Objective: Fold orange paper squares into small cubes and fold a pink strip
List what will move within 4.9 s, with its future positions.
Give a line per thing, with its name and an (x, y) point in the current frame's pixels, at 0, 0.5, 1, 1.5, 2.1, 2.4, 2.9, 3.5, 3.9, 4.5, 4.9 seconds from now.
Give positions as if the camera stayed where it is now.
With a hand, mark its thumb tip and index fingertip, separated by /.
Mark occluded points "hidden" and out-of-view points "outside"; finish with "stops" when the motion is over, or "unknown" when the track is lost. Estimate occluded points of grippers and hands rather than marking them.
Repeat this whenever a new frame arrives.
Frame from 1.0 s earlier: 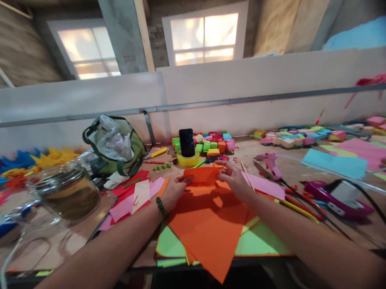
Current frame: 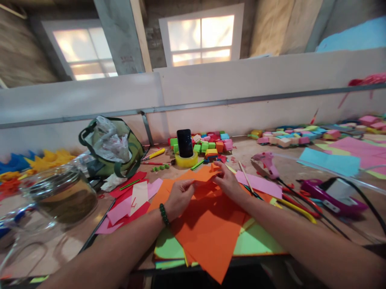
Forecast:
creased orange paper square: (202, 174) (202, 175) (202, 178) (199, 172) (202, 185) (203, 185) (204, 185) (205, 175) (197, 191) (197, 201) (198, 202)
left hand: (200, 181)/(202, 191) (196, 177)/(200, 177) (203, 182)/(208, 183) (195, 173)/(198, 172) unknown
right hand: (211, 176)/(212, 164) (207, 178)/(213, 158) (208, 182)/(208, 181) (217, 170)/(219, 173) (208, 191)/(204, 183) (206, 186)/(207, 185) (205, 185)/(207, 183) (208, 175)/(206, 171) (208, 176)/(204, 169) (206, 189)/(205, 185) (211, 193)/(206, 190)

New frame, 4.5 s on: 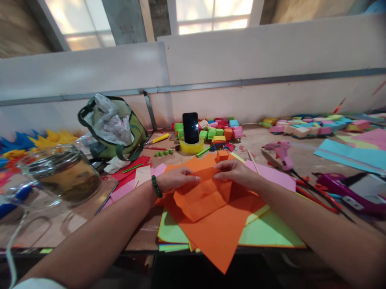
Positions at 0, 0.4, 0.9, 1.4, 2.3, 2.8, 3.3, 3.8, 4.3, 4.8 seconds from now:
creased orange paper square: (203, 189) (204, 190) (204, 191) (203, 190) (205, 197) (206, 197) (208, 179) (209, 180) (209, 185) (213, 187)
left hand: (203, 183)/(199, 187) (196, 180)/(195, 184) (200, 185)/(197, 190) (201, 183)/(203, 187) (204, 183)/(205, 187) (204, 184)/(204, 189) (202, 174)/(203, 178) (204, 172)/(204, 174) (202, 173)/(202, 174) (205, 181)/(207, 181)
right hand: (214, 178)/(212, 172) (219, 182)/(213, 178) (215, 174)/(210, 170) (214, 174)/(215, 173) (211, 178)/(207, 157) (211, 181)/(206, 159) (209, 175)/(209, 174) (210, 168)/(211, 167) (212, 171)/(212, 167) (210, 176)/(210, 176)

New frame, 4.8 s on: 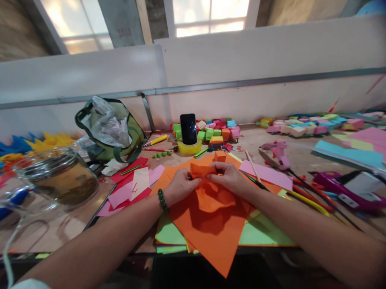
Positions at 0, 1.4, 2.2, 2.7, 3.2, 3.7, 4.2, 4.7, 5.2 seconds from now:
creased orange paper square: (211, 188) (209, 189) (211, 191) (212, 192) (212, 196) (212, 193) (208, 191) (210, 195) (213, 202)
left hand: (202, 182)/(205, 181) (199, 178)/(201, 177) (198, 179)/(199, 181) (199, 182)/(200, 183) (199, 182)/(202, 184) (197, 178)/(203, 178) (195, 174)/(202, 171) (200, 179)/(203, 183) (200, 186)/(202, 191)

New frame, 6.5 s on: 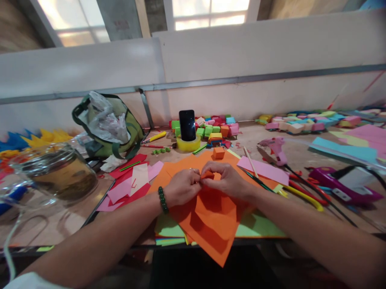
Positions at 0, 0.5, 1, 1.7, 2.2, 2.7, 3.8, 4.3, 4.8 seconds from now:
creased orange paper square: (213, 204) (209, 196) (212, 198) (212, 201) (216, 199) (207, 193) (205, 166) (198, 162) (209, 178)
left hand: (200, 184)/(195, 192) (200, 181)/(198, 188) (198, 182)/(203, 184) stops
right hand: (204, 179)/(204, 181) (206, 177)/(206, 175) (205, 174)/(209, 181) (205, 180)/(203, 181) (209, 177)/(205, 181) (211, 170)/(207, 171) (210, 173)/(210, 169) (204, 171)/(205, 163) (212, 173)/(209, 170)

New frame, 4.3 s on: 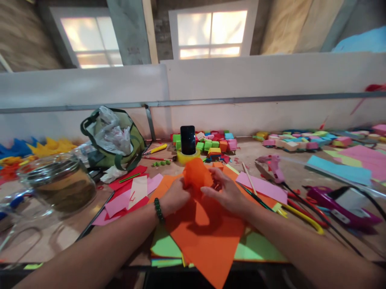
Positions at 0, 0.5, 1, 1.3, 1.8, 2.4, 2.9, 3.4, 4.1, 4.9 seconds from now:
creased orange paper square: (197, 177) (207, 194) (206, 191) (203, 194) (204, 195) (203, 184) (203, 186) (206, 195) (206, 200) (203, 198)
left hand: (197, 190)/(199, 189) (196, 195)/(195, 202) (194, 193)/(194, 201) (193, 192)/(194, 192) (190, 190)/(192, 188) (190, 189)/(189, 188) (191, 191)/(190, 190) (197, 195)/(193, 193) (195, 197)/(194, 195) (196, 197)/(198, 190)
right hand: (203, 186)/(204, 177) (210, 188)/(208, 185) (211, 187)/(211, 184) (209, 192)/(210, 189) (212, 191)/(208, 187) (219, 184)/(210, 188) (219, 184)/(213, 187) (218, 187)/(208, 191) (216, 196)/(205, 197) (207, 190)/(206, 193)

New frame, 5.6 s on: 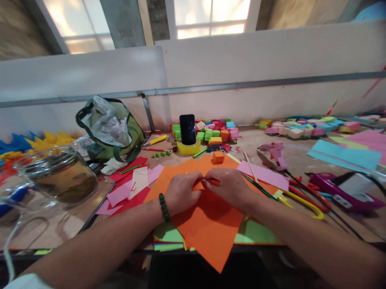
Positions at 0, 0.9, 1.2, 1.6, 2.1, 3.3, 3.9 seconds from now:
right hand: (205, 180)/(207, 183) (207, 181)/(206, 182) (206, 183)/(203, 182) (208, 181)/(200, 165) (208, 186)/(201, 165) (210, 172)/(210, 155) (206, 178)/(206, 180)

